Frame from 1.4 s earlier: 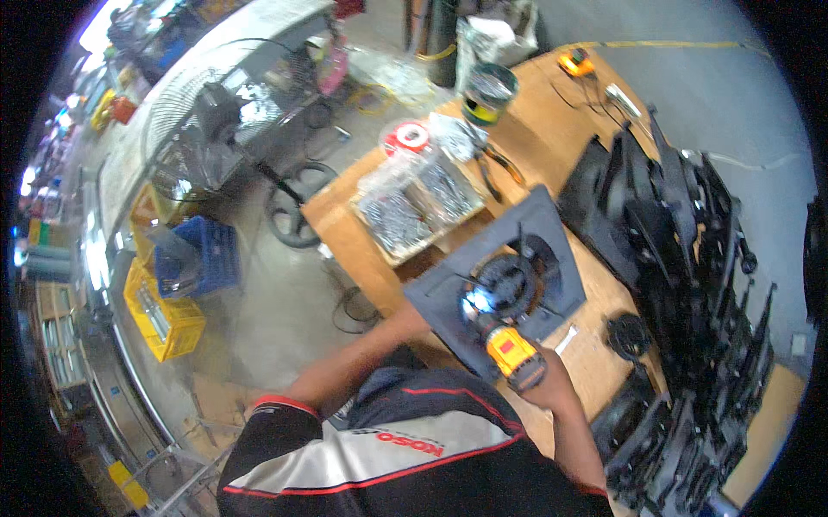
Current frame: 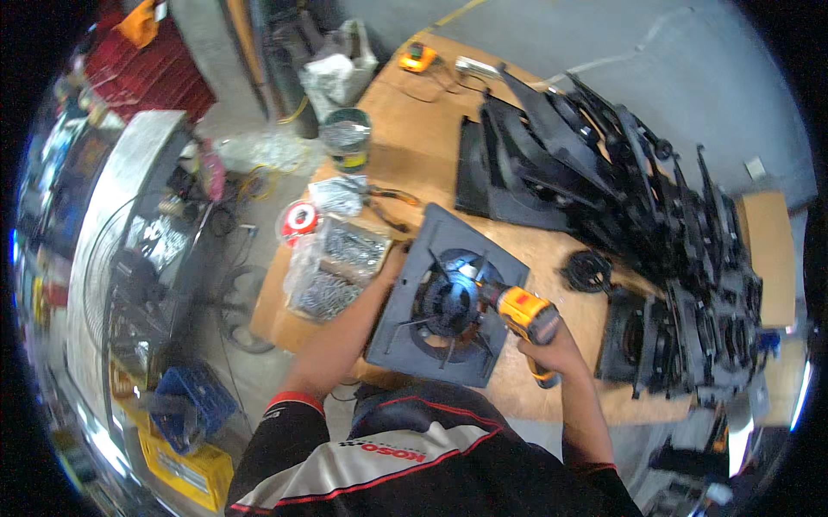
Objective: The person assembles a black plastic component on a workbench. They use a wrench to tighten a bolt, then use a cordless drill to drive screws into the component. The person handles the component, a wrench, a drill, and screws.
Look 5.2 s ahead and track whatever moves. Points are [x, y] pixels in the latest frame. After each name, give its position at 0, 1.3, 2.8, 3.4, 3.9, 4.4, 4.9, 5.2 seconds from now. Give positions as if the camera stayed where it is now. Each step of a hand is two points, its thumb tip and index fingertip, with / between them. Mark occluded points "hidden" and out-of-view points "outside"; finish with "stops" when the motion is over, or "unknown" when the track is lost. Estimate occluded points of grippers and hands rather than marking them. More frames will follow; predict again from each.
yellow cordless drill: [525, 314] [524, 291] [512, 282] stops
left hand: [435, 253]/[444, 255] [451, 269]/[469, 280] [457, 265]/[477, 278] [451, 264]/[472, 277] [456, 263]/[477, 277] [407, 222]/[433, 239] [437, 233]/[436, 245] [437, 231]/[430, 241]
right hand: [518, 342]/[523, 318] [513, 324]/[507, 296] [506, 314]/[502, 288] [498, 313]/[497, 291] [502, 314]/[498, 289] stops

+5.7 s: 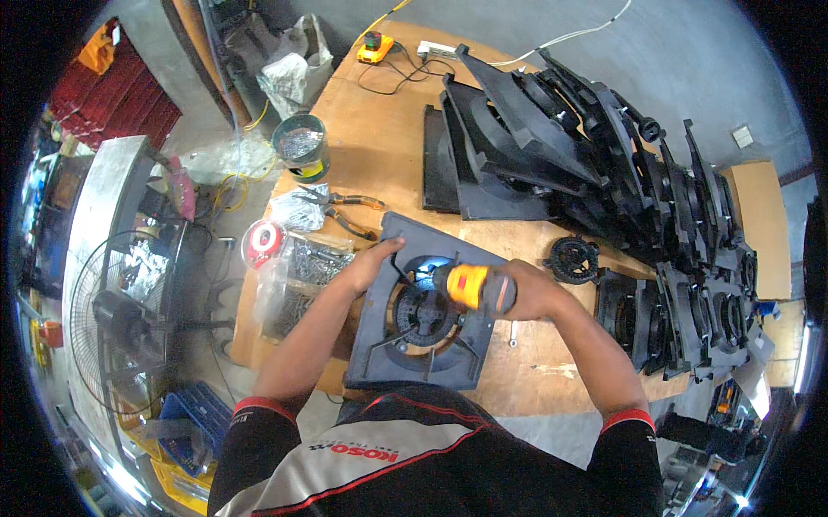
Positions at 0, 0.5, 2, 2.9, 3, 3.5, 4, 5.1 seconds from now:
black square gas stove frame with burner: [426, 308] [427, 305] [409, 296] [415, 334] [426, 331] [436, 307] [439, 305] [439, 315]
yellow cordless drill: [477, 288] [504, 305] [500, 358] [500, 358] [500, 358] [500, 358] [494, 357] [494, 327]
left hand: [404, 239]/[400, 244] [371, 237]/[359, 234] [339, 376]/[333, 368] [354, 375]/[347, 369] [364, 365]/[355, 360] [385, 265]/[374, 258] [377, 353]/[386, 349] [401, 331]/[413, 325]
right hand: [491, 325]/[488, 284] [510, 332]/[507, 300] [482, 264]/[498, 239] [483, 390]/[488, 378] [484, 395]/[489, 383] [464, 379]/[455, 385] [506, 384]/[518, 346] [520, 374]/[505, 349]

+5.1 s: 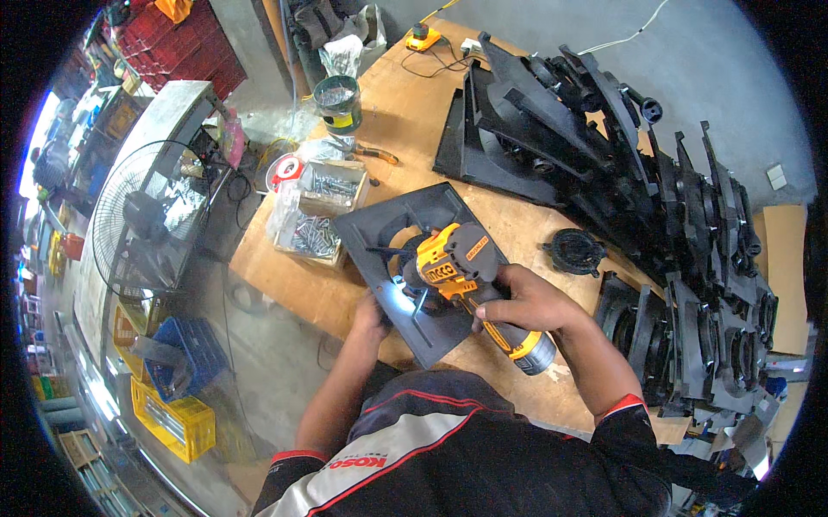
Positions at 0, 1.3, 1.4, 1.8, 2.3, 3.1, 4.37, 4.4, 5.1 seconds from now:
yellow cordless drill: [458, 262] [447, 266] [447, 267] [431, 249] [433, 248] stops
left hand: [385, 280]/[399, 279] [385, 285]/[401, 285] [386, 285]/[402, 285] [388, 284]/[404, 285] [388, 287]/[403, 284] [389, 288]/[403, 289] [389, 292]/[403, 290] [389, 293]/[403, 291] [367, 281]/[383, 277]
right hand: [475, 316]/[469, 294] [476, 305]/[470, 287] [474, 300]/[468, 280] [464, 281]/[454, 257] [465, 285]/[456, 258] [466, 281]/[453, 259] [466, 284]/[455, 259] [466, 285]/[454, 261] [471, 280]/[457, 258]

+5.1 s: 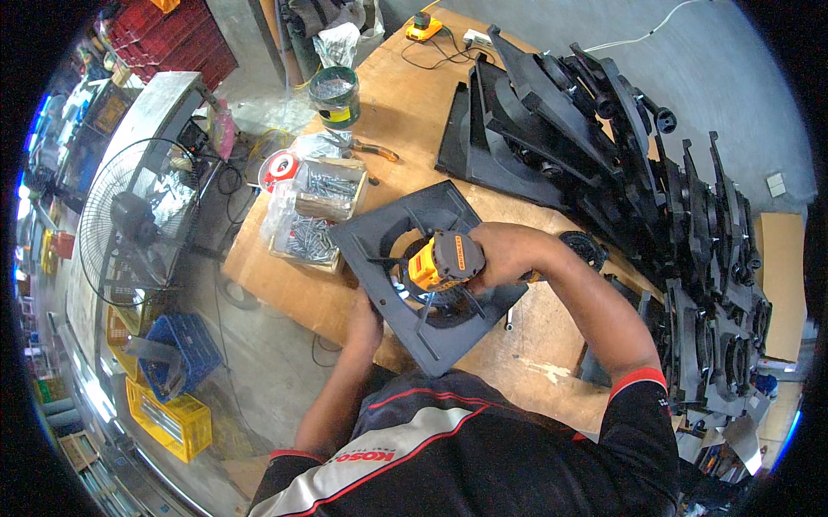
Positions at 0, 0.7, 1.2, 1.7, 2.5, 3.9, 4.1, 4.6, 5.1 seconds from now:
black square gas stove frame with burner: [428, 275] [430, 277] [430, 276] [439, 275] [442, 298] [393, 279] [402, 292] [403, 310] [427, 309]
yellow cordless drill: [445, 261] [438, 254] [452, 258] [573, 345] [576, 376] stops
small silver wrench: [510, 318] [510, 318] [510, 318] [510, 318] [512, 291] [440, 278] [446, 281] [459, 294] [469, 305]
left hand: [369, 284]/[385, 280] [372, 274]/[389, 278] [373, 269]/[385, 268] [387, 327]/[411, 296] [455, 253]/[436, 227] [417, 235]/[429, 206] [416, 291]/[448, 197] [424, 306]/[440, 235] [438, 295]/[474, 214]
right hand: [480, 292]/[466, 268] [472, 284]/[460, 261] [480, 283]/[463, 261] [551, 348]/[569, 322] [503, 303]/[507, 294] [427, 275]/[424, 263] [433, 283]/[432, 265] [451, 315]/[451, 296] [463, 302]/[488, 285]

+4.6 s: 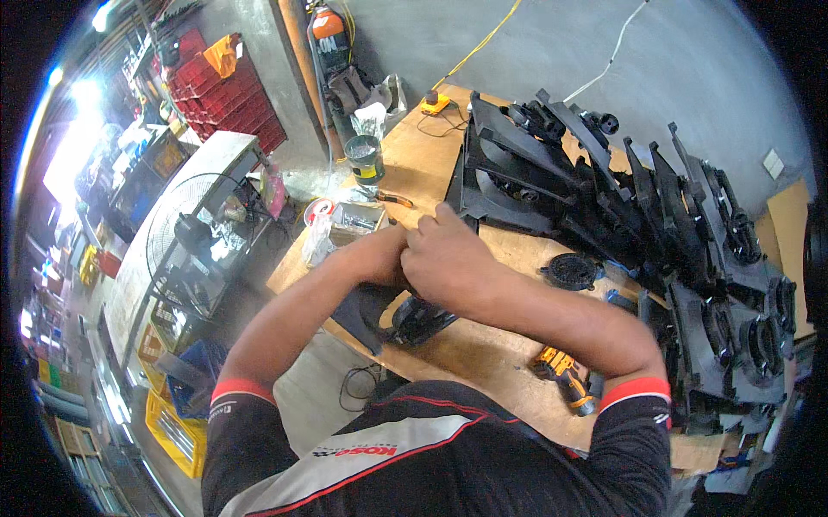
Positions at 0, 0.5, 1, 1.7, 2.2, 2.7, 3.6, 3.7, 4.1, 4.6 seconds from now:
black square gas stove frame with burner: [399, 295] [414, 288] [408, 285] [408, 281] [406, 271] [410, 272] [408, 277] [409, 277] [409, 272] [405, 269]
small silver wrench: [433, 268] [446, 284] [439, 277] [438, 274] [499, 264] [484, 280] hidden hidden hidden hidden
left hand: [414, 290]/[427, 238] [423, 278]/[445, 215] [419, 266]/[440, 210] [414, 263]/[437, 210] [398, 241]/[415, 200] [392, 236]/[412, 196] [390, 239]/[406, 200] [389, 239]/[410, 199] [394, 237]/[405, 196] [390, 237]/[402, 199]
right hand: [421, 273]/[423, 264] [450, 294]/[474, 286] [457, 278]/[468, 271] [443, 280]/[465, 273] [498, 274]/[516, 276] [469, 290]/[481, 283] [450, 305]/[452, 304] [454, 300]/[460, 297] [453, 296]/[462, 292] [460, 299]/[469, 294]

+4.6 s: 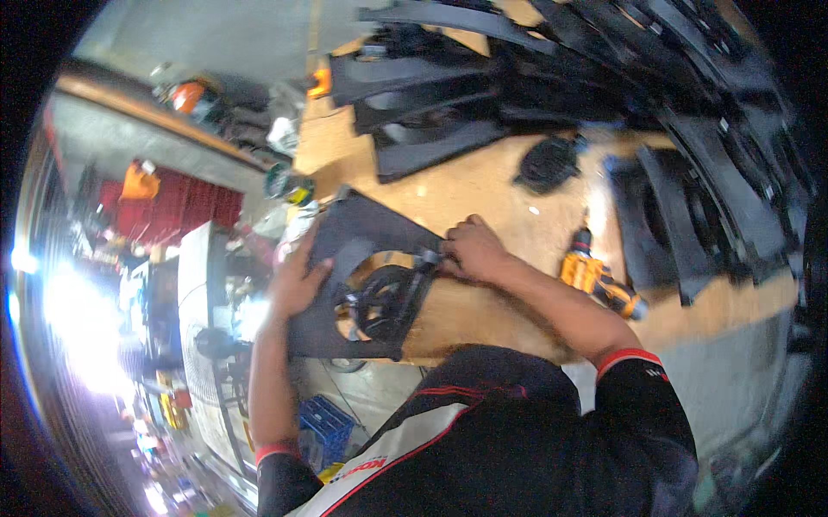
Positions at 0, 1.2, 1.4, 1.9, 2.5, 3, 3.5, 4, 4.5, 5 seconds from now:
black square gas stove frame with burner: [364, 282] [373, 295] [373, 296] [374, 295] [365, 295] [369, 274] [365, 259] stops
small silver wrench: hidden hidden hidden hidden hidden [460, 295] [439, 298] [434, 285] [431, 300] [426, 307]
left hand: [329, 264]/[317, 220] [350, 257]/[342, 204] [354, 255]/[344, 201] [355, 255]/[347, 204] [351, 263]/[345, 216] [334, 236]/[321, 215] [321, 231]/[305, 215] stops
right hand: [442, 267]/[451, 254] [459, 249]/[453, 231] [466, 250]/[464, 231] [471, 254]/[468, 239] [465, 266]/[467, 256] [457, 296]/[461, 307] [432, 291]/[437, 308] [430, 287]/[435, 288] [428, 295]/[436, 321] [427, 298]/[429, 323]

